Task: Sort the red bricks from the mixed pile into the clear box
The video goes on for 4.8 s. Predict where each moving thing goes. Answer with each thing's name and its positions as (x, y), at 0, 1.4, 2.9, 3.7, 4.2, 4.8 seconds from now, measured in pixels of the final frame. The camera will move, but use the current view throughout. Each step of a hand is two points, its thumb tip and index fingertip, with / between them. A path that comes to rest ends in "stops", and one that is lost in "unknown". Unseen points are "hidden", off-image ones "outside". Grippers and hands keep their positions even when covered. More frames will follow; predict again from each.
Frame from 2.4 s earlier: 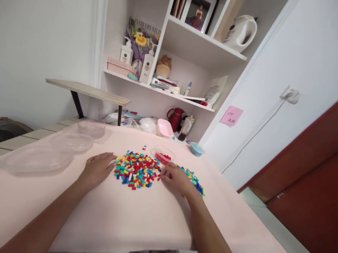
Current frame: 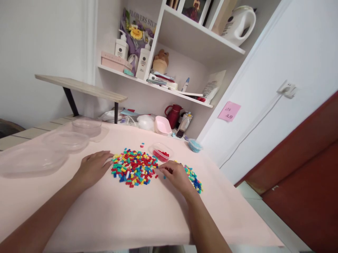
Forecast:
small red brick: (156, 176) (154, 171) (167, 159) hidden hidden hidden
right hand: (163, 169)/(158, 171) (158, 170)/(153, 170) (169, 161)/(165, 159) (155, 177)/(149, 175) (155, 180)/(150, 177) (157, 181)/(154, 180)

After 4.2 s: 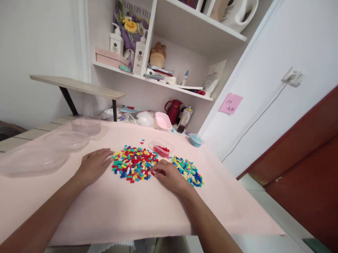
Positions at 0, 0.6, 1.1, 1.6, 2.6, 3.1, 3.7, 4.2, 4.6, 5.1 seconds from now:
small red brick: (153, 173) (155, 175) (167, 149) hidden hidden hidden hidden hidden hidden hidden
small red brick: hidden hidden hidden hidden hidden hidden hidden (160, 168) (162, 168) (172, 144)
right hand: (156, 175)/(150, 172) (157, 176)/(154, 175) (170, 148)/(169, 150) (149, 165)/(144, 165) (163, 161)/(159, 162) (164, 170)/(158, 167) (166, 169)/(160, 163) (162, 171)/(158, 167) (163, 173)/(162, 168) (176, 146)/(173, 143)

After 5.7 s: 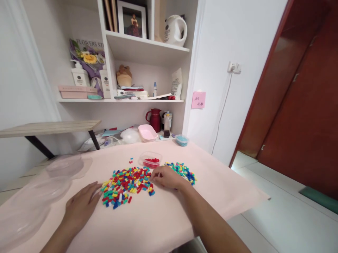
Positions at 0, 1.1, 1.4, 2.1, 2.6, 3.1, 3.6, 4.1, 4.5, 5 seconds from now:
small red brick: hidden (152, 185) (152, 184) (156, 163) (156, 161) hidden hidden hidden hidden hidden
right hand: (155, 180)/(151, 182) (156, 185)/(153, 185) (155, 184)/(150, 184) (157, 165)/(154, 165) (158, 163)/(156, 165) (155, 192)/(150, 188) (158, 184)/(154, 187) (157, 188)/(153, 187) (156, 165)/(154, 165) (159, 160)/(157, 161)

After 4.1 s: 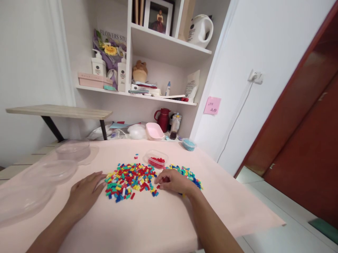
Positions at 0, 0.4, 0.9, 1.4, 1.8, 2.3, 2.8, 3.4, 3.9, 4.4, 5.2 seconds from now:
small red brick: (158, 187) (158, 187) (158, 187) (158, 187) (158, 187) (158, 187) (158, 187) (158, 187) (156, 181) (158, 178) (153, 168)
right hand: (161, 188)/(157, 186) (163, 164)/(161, 163) (167, 160)/(164, 161) (156, 199)/(155, 191) (164, 187)/(155, 184) (158, 194)/(157, 192) (161, 182)/(159, 184) (161, 179)/(156, 181) (163, 183)/(157, 181) (160, 180)/(156, 181) (159, 171)/(157, 174)

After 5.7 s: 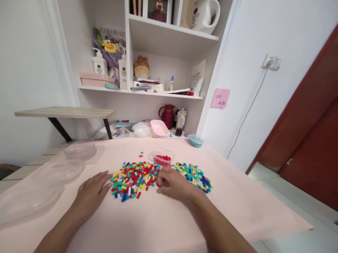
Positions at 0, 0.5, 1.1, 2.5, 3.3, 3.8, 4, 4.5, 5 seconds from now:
small red brick: hidden (159, 185) (159, 185) (165, 160) hidden hidden hidden hidden hidden
small red brick: hidden hidden hidden hidden hidden (159, 184) (159, 184) (172, 153) hidden
right hand: (159, 193)/(160, 186) (168, 187)/(167, 186) (162, 185)/(157, 186) (167, 162)/(163, 163) (165, 180)/(159, 183) (159, 185)/(158, 185) (161, 183)/(159, 184) (174, 154)/(171, 154) (159, 185)/(152, 183)

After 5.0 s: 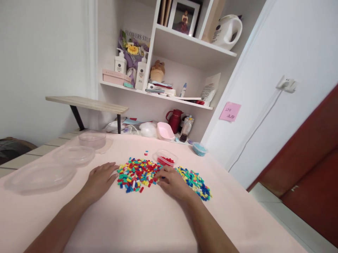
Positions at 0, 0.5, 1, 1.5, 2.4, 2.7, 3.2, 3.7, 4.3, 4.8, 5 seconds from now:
small red brick: hidden (160, 182) (176, 154) hidden hidden hidden hidden hidden hidden hidden hidden
small red brick: hidden (158, 184) (158, 184) (158, 184) (158, 184) (158, 184) (159, 183) (174, 156) hidden hidden hidden
left hand: (115, 173)/(119, 168) (114, 173)/(118, 168) (115, 172)/(118, 167) (114, 171)/(118, 168) (99, 187)/(103, 176) stops
right hand: (160, 183)/(154, 180) (165, 180)/(161, 183) (179, 156)/(176, 156) (165, 173)/(162, 177) (159, 186)/(158, 184) (171, 184)/(163, 182) (162, 185)/(159, 184) (176, 157)/(173, 159) (163, 174)/(158, 175) (156, 186)/(151, 182) (161, 184)/(154, 182)

